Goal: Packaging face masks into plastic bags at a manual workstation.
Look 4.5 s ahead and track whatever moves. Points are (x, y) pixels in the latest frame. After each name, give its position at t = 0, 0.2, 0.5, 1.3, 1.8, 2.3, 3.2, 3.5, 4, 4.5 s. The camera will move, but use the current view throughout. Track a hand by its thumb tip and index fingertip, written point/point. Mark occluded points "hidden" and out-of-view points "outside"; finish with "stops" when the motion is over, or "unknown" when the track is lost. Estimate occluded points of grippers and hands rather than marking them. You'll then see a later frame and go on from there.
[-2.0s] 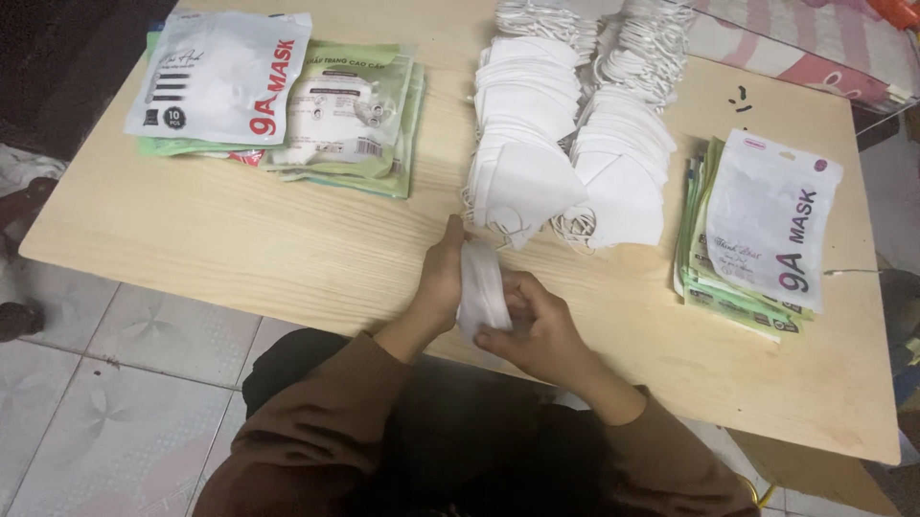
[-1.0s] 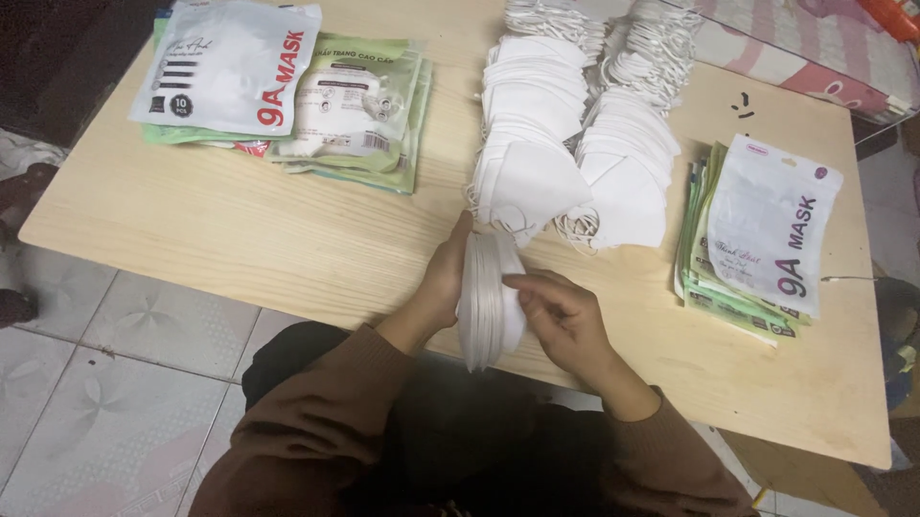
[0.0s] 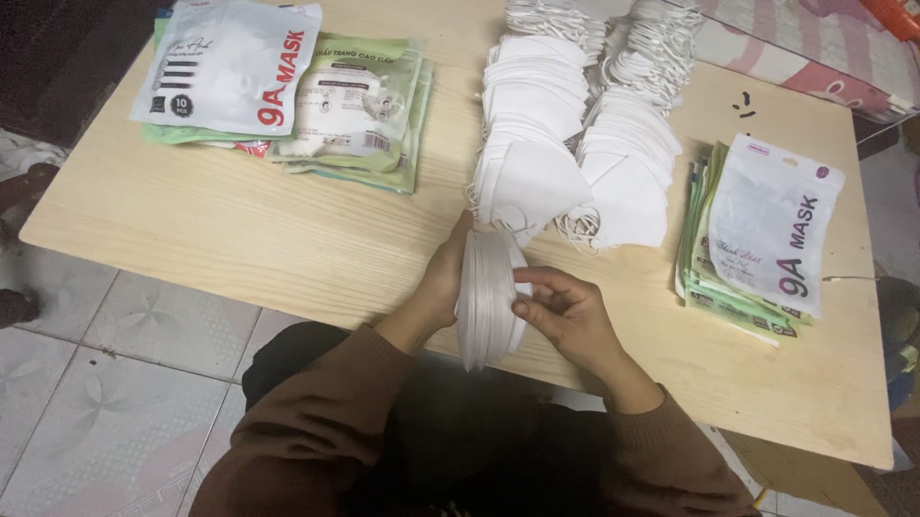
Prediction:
right hand: (516, 307)/(513, 279) (518, 303)/(512, 275) (523, 289)/(513, 266) (526, 287)/(508, 267) (514, 302)/(518, 251) (493, 322)/(500, 274) (511, 302)/(512, 259) (505, 308)/(503, 269) (512, 299)/(512, 257) (501, 307)/(504, 269)

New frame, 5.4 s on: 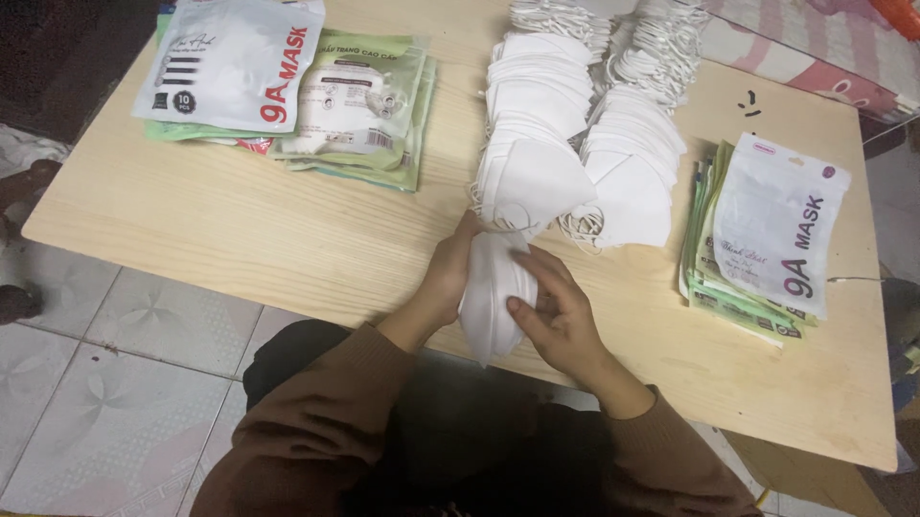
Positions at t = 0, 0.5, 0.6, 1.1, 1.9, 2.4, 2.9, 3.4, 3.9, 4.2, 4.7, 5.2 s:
stack of white face masks: (494, 294) (494, 294) (494, 294) (510, 275) (502, 313) (474, 233) (383, 153) (464, 228) (469, 230) (457, 219) (449, 217) (446, 218)
white folded face mask: hidden hidden hidden hidden hidden (513, 295) (508, 283) (549, 197) (541, 187) stops
left hand: (481, 210)/(497, 235) (482, 219)/(493, 239) (483, 216)/(494, 238) (476, 202)/(481, 215) (502, 358)/(549, 260) (466, 227)/(461, 229) (360, 159)/(362, 150) (448, 216)/(448, 200) (446, 215)/(449, 201) (434, 208)/(436, 190) (425, 204)/(427, 185) (423, 206)/(425, 185)
right hand: (511, 302)/(515, 260) (501, 312)/(505, 272) (501, 313)/(504, 274) (528, 280)/(540, 236) (523, 310)/(510, 279) (548, 251)/(556, 240) (526, 274)/(531, 260) (585, 220)/(577, 189) (735, 288)/(730, 275) (730, 280)/(737, 251) (724, 284)/(733, 249) (738, 278)/(737, 271)

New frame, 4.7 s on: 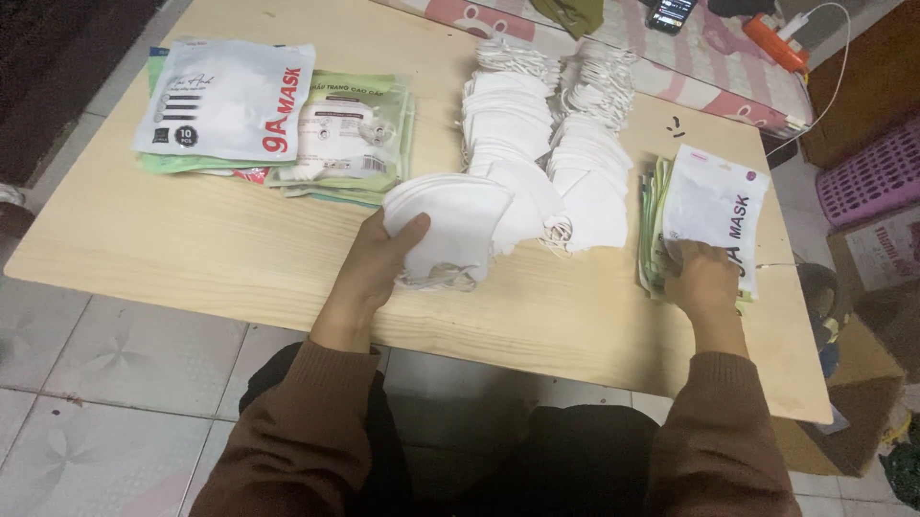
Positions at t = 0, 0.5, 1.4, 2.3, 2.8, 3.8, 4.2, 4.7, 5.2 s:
stack of white face masks: (448, 227) (448, 228) (448, 236) (594, 311) (593, 310) (590, 321) (582, 322) (577, 317) (583, 306)
white bag with purple 9A MASK print: (714, 215) (714, 219) (457, 312) (460, 292) (427, 278) (418, 278) stops
left hand: (430, 216)/(426, 200) (429, 217)/(424, 200) (429, 221)/(423, 206) (557, 322)/(552, 295) (505, 303)/(517, 265) (500, 301)/(487, 273) (487, 295)/(474, 283) (480, 307)/(472, 288) (459, 285)/(461, 269)
right hand: (678, 276)/(681, 246) (688, 270)/(687, 264) (549, 200)/(501, 211) (606, 313)/(599, 288) (603, 314)/(599, 287) (601, 318)/(591, 289) (594, 317)/(584, 288) (590, 313)/(580, 283) (602, 307)/(595, 281)

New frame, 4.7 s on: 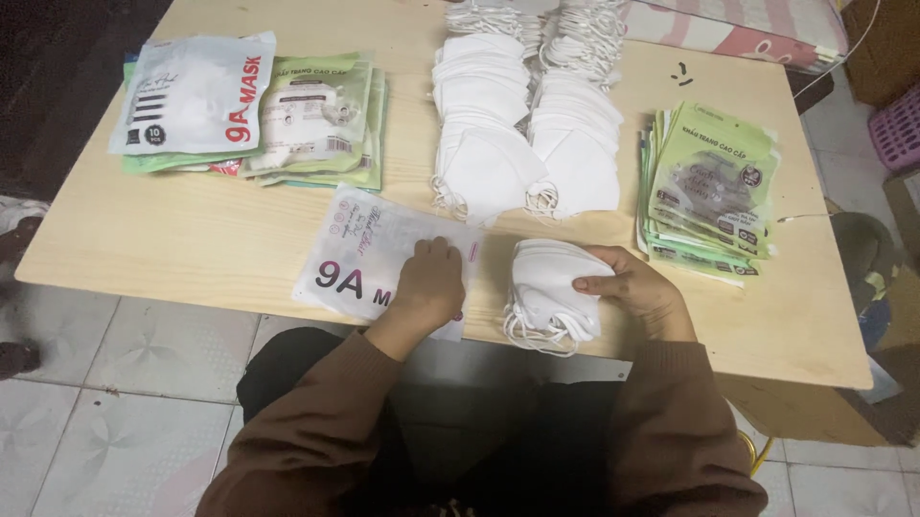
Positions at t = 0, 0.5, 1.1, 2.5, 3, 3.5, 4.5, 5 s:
stack of white face masks: (556, 290) (568, 278) (563, 277) (492, 296) (484, 299) (487, 282) (492, 281) hidden
white bag with purple 9A MASK print: (388, 260) (389, 263) (385, 260) (409, 270) (408, 260) (400, 264) (415, 271) (427, 307)
left hand: (454, 286)/(447, 267) (435, 265)/(438, 248) (456, 305)/(453, 247) (488, 270)/(473, 245) (458, 290)/(458, 245) (461, 280)/(456, 236) (473, 277)/(466, 232) (518, 323)/(536, 276)
right hand: (569, 285)/(558, 254) (588, 278)/(580, 251) (575, 280)/(566, 247) (497, 277)/(484, 258) (488, 286)/(478, 276) (477, 275)/(485, 256) (486, 292)/(486, 284) (506, 267)/(503, 262)

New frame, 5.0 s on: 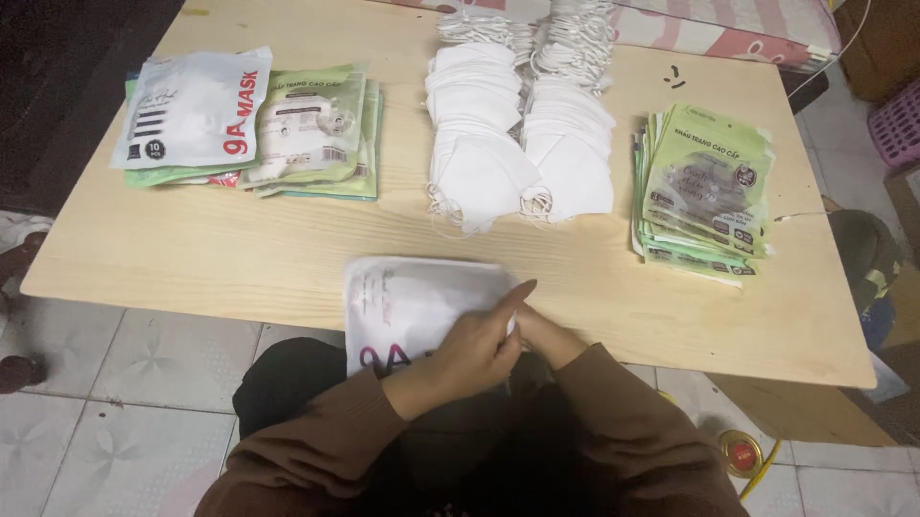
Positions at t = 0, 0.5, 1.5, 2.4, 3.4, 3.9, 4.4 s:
white bag with purple 9A MASK print: (427, 316) (476, 344) (490, 280) (399, 143) (323, 112) stops
stack of white face masks: hidden hidden hidden hidden (473, 183) (487, 187) (486, 236)
left hand: (516, 331)/(532, 283) (495, 304)/(482, 287) (439, 235)/(444, 234) (371, 239)/(328, 208) (342, 212)/(311, 185) (444, 205)/(440, 182) (472, 204)/(458, 183)
right hand: (503, 275)/(500, 270) (517, 251)/(514, 248) (521, 247)/(521, 242) (402, 188)/(414, 180) (507, 176)/(518, 156) (506, 205)/(533, 165) (495, 234)/(491, 216)

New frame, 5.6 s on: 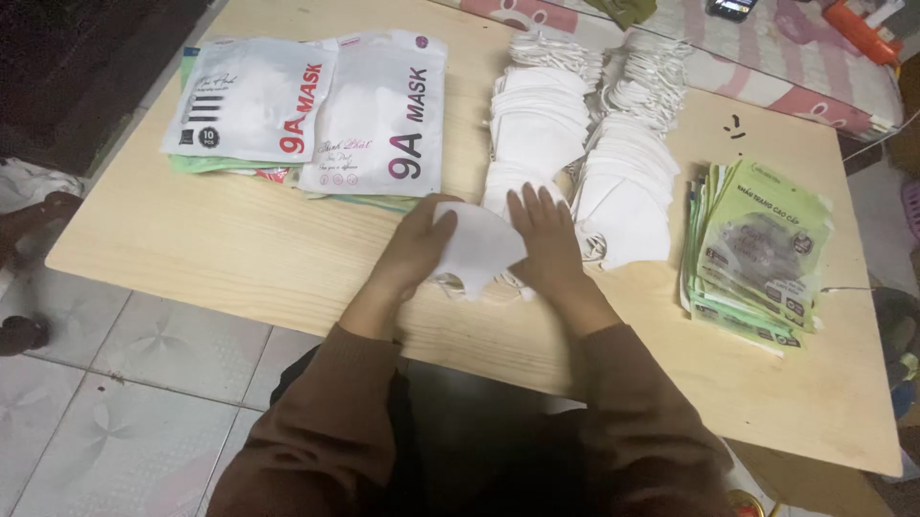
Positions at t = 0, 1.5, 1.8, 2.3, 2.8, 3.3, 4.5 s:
stack of white face masks: (476, 248) (512, 287) (508, 293) (497, 284) (488, 282) (483, 275) (487, 290)
white folded face mask: hidden hidden hidden hidden (523, 238) (570, 268) (510, 220)
left hand: (453, 212)/(462, 201) (479, 244)/(489, 244) (487, 250)/(499, 251) (477, 247)/(488, 247) (465, 245)/(479, 245) (454, 241)/(464, 235) (479, 252)/(488, 251)
right hand: (511, 261)/(510, 194) (539, 263)/(540, 252) (527, 269)/(529, 258) (540, 239)/(538, 235) (546, 230)/(544, 223) (584, 234)/(580, 232) (521, 235)/(532, 207)

